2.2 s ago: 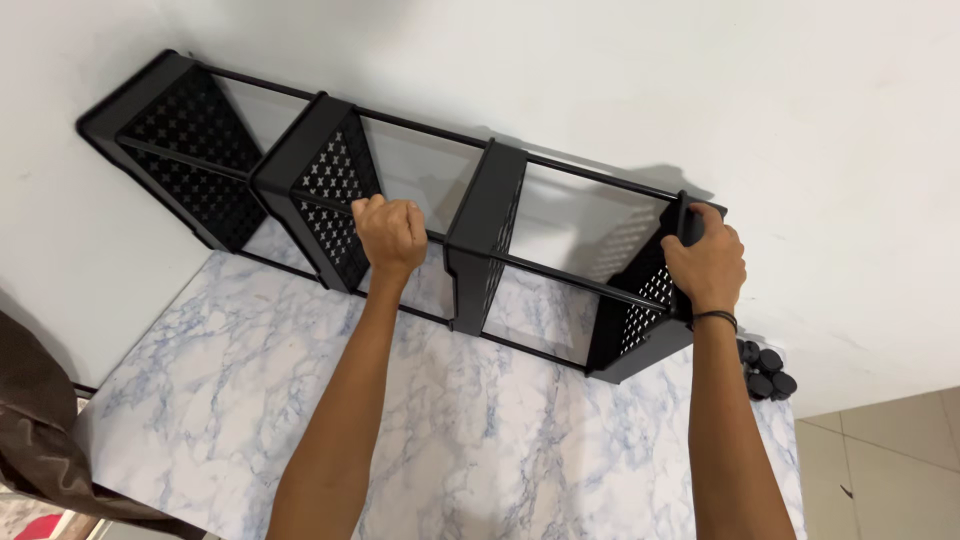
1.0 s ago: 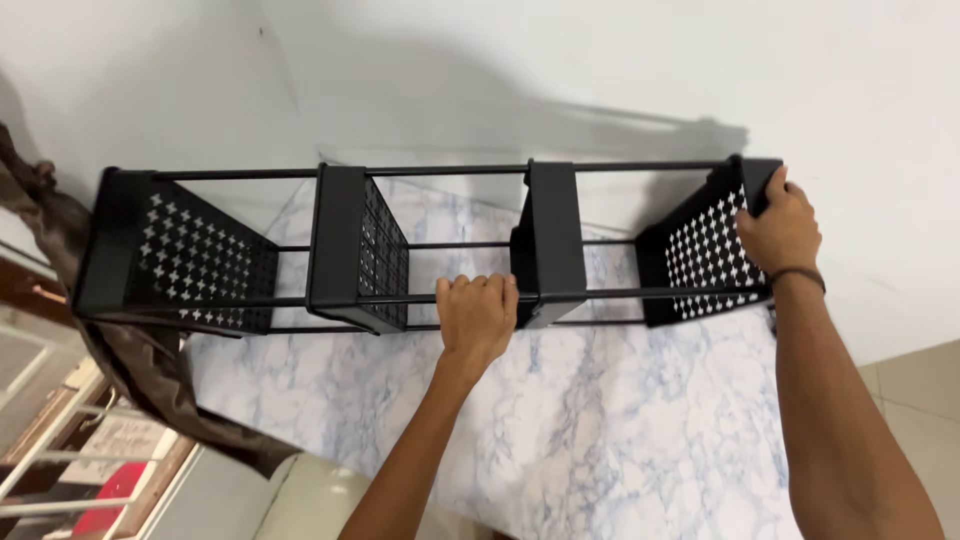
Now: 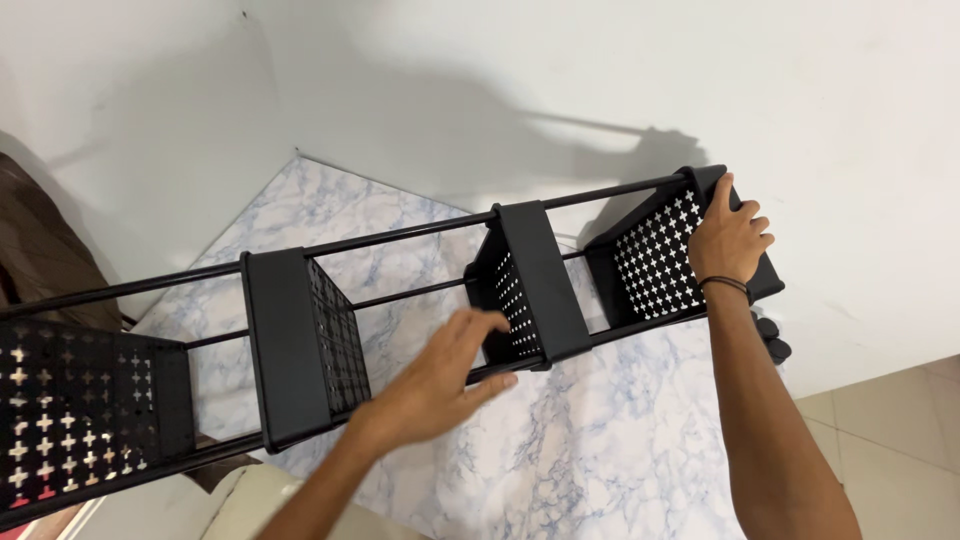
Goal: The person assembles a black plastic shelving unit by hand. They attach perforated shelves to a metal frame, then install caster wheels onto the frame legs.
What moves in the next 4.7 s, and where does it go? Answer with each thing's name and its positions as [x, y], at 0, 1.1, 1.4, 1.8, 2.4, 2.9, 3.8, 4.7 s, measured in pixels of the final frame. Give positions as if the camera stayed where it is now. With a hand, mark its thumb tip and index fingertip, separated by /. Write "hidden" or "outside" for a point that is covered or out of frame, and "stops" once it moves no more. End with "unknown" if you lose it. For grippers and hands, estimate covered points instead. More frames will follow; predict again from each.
black four-tier shelving unit: [420, 315] [413, 336] [401, 340] [362, 360] [303, 373] [271, 372] [282, 372] [289, 387]
left hand: [516, 378]/[505, 330] [515, 250]/[500, 224] [503, 260]/[490, 223] [454, 268]/[443, 237] [363, 284]/[341, 246] [390, 311]/[361, 276] [435, 392]/[415, 352] [453, 314]/[435, 321]
right hand: [716, 224]/[732, 173] [716, 225]/[726, 177] [708, 224]/[719, 176] [660, 220]/[663, 170] [560, 197]/[559, 135] [551, 218]/[565, 162] [537, 285]/[573, 254] [528, 204]/[547, 201]

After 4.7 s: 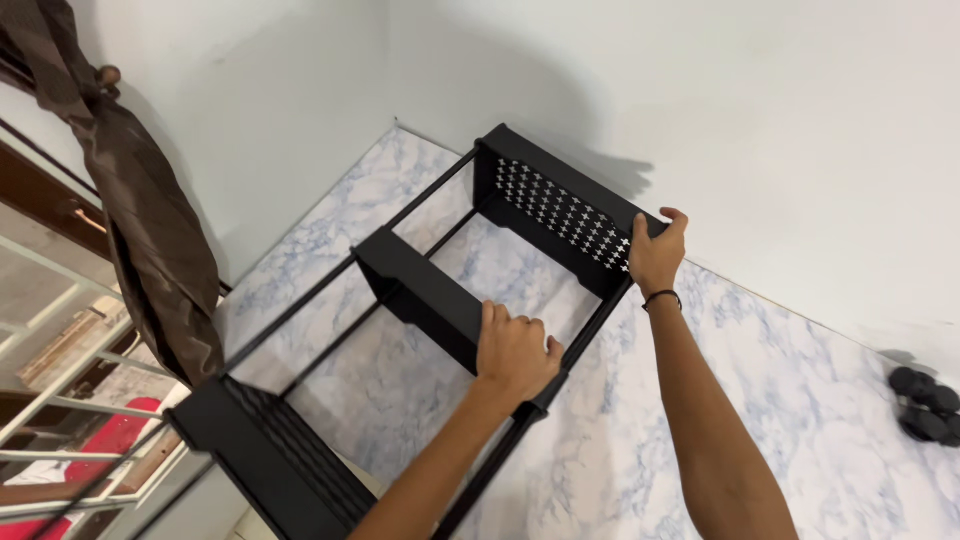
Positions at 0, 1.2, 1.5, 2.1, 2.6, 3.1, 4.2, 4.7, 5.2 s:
black four-tier shelving unit: [375, 390] [390, 386] [387, 392] [385, 381] [379, 384] [378, 382] [374, 380] [365, 376] [363, 374]
left hand: [553, 338]/[531, 341] [549, 299]/[531, 329] [544, 300]/[529, 327] [551, 298]/[534, 313] [545, 301]/[529, 299] [501, 253]/[497, 243] [468, 206]/[466, 203] [480, 223]/[474, 157] [472, 228]/[460, 155]
right hand: [641, 217]/[662, 214] [594, 181]/[622, 177] [608, 179]/[621, 181] [594, 200]/[647, 175] [614, 212]/[626, 200] [607, 216]/[609, 206] [605, 210]/[638, 201] [606, 212]/[667, 208] [606, 211]/[671, 208]

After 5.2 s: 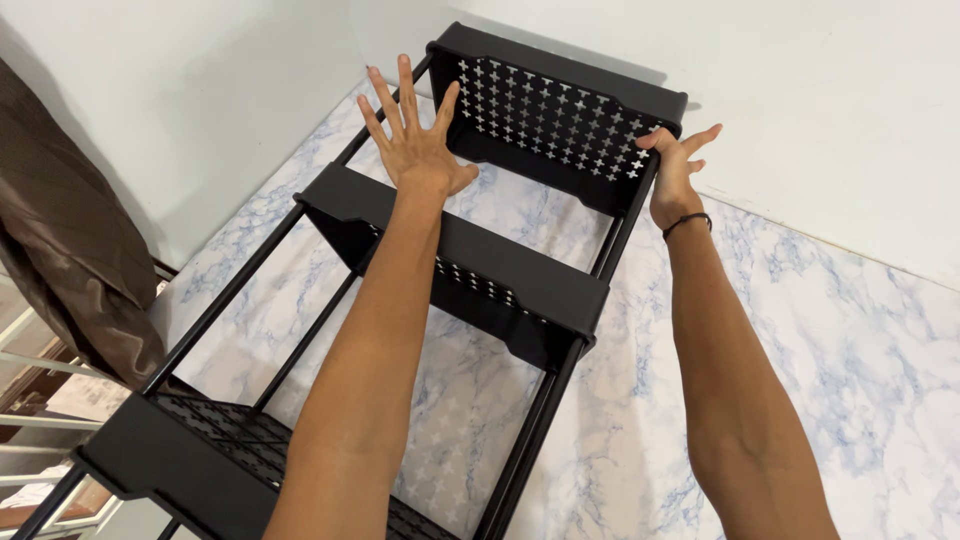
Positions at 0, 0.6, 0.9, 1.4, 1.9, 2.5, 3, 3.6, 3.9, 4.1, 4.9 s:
black four-tier shelving unit: [363, 360] [364, 359] [363, 356] [367, 360] [372, 366] [344, 349] [366, 320] [361, 331] [356, 336] [351, 329] [340, 347]
left hand: [479, 176]/[456, 83] [426, 184]/[439, 95] [426, 187]/[435, 105] [425, 184]/[435, 123] [437, 174]/[437, 167] [656, 229]/[624, 163] [632, 205]/[613, 178] [615, 225]/[612, 183] [612, 230]/[613, 183] [616, 231]/[617, 185] [646, 191]/[628, 211]
right hand: [644, 141]/[724, 133] [662, 125]/[675, 116] [652, 140]/[714, 124] [652, 143]/[677, 103] [650, 149]/[684, 101] [631, 162]/[674, 98] [629, 146]/[670, 90] [633, 145]/[648, 101] [628, 144]/[650, 105] [624, 140]/[653, 111] [638, 141]/[662, 108]

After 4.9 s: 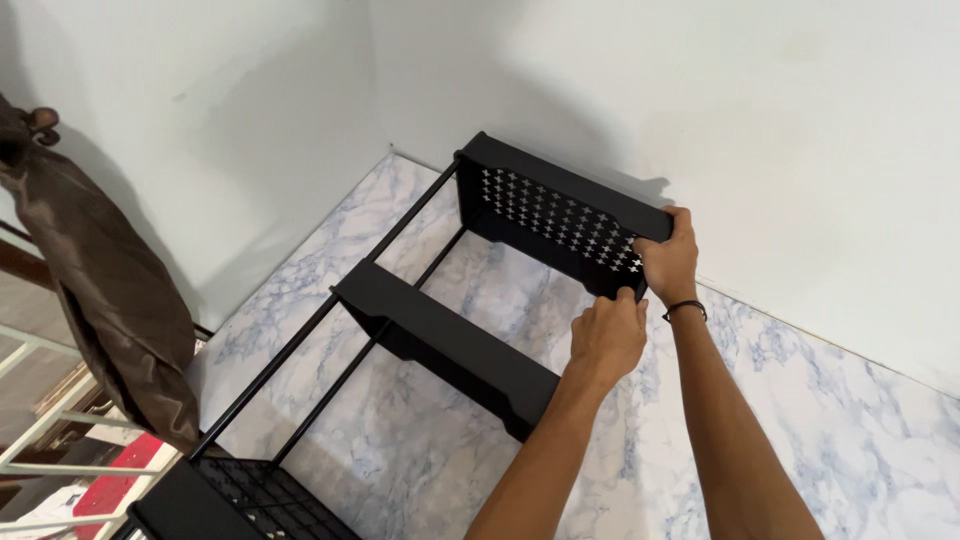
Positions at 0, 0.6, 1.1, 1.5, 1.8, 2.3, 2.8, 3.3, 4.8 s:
black four-tier shelving unit: [367, 428] [383, 438] [390, 428] [380, 477] [357, 537] outside [351, 534] outside [570, 469]
left hand: [646, 300]/[630, 313] [652, 299]/[637, 294] [647, 346]/[634, 302] [249, 485]/[218, 453] outside outside outside outside [292, 441]/[262, 428]
right hand: [641, 243]/[663, 214] [633, 354]/[643, 323] outside/[625, 534] outside outside outside outside outside outside

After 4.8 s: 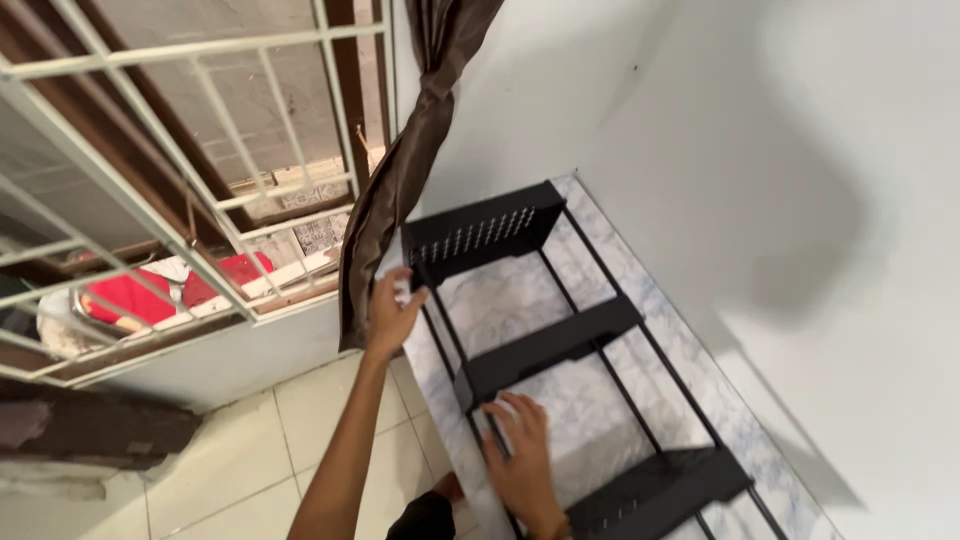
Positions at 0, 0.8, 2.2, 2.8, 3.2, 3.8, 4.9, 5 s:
black four-tier shelving unit: [593, 420] [618, 419] [570, 397] [573, 372] [582, 392] [593, 396] [587, 370] [593, 372]
left hand: [423, 294]/[408, 274] [489, 200]/[475, 206] [468, 234]/[475, 237] [484, 192]/[497, 203] [473, 170]/[482, 185] [468, 163]/[480, 175] [480, 168]/[497, 180] [475, 165]/[487, 177]
right hand: [488, 433]/[489, 409] [473, 346]/[489, 328] [440, 265]/[438, 277] [446, 250]/[447, 261] [450, 244]/[452, 257] [449, 247]/[453, 262] [453, 241]/[457, 258] [454, 242]/[461, 249]

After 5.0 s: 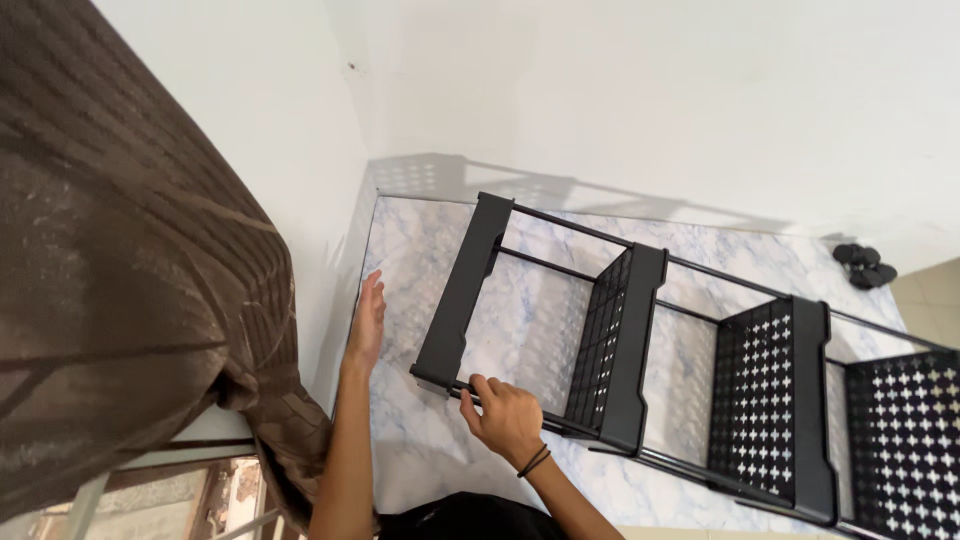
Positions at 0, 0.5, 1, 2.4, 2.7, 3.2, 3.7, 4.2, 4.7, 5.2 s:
black four-tier shelving unit: [690, 375] [708, 398] [699, 405] [709, 395] [715, 406] [705, 400] [692, 370] [698, 371] [720, 394] [714, 407]
left hand: [369, 289]/[381, 276] [419, 323]/[426, 324] [435, 379]/[428, 368] [433, 359]/[434, 362] [443, 356]/[427, 344] [464, 345]/[453, 334] [464, 347]/[449, 328] [461, 350]/[450, 329] [447, 347]/[447, 332] [445, 339]/[453, 330]
right hand: [464, 393]/[476, 390] [477, 405]/[480, 395] [479, 403]/[484, 396] [477, 392]/[484, 389] [473, 399]/[486, 409] [482, 403]/[489, 395] [489, 404]/[490, 410] [497, 404]/[494, 394] [493, 412]/[491, 414] [489, 408]/[489, 396]

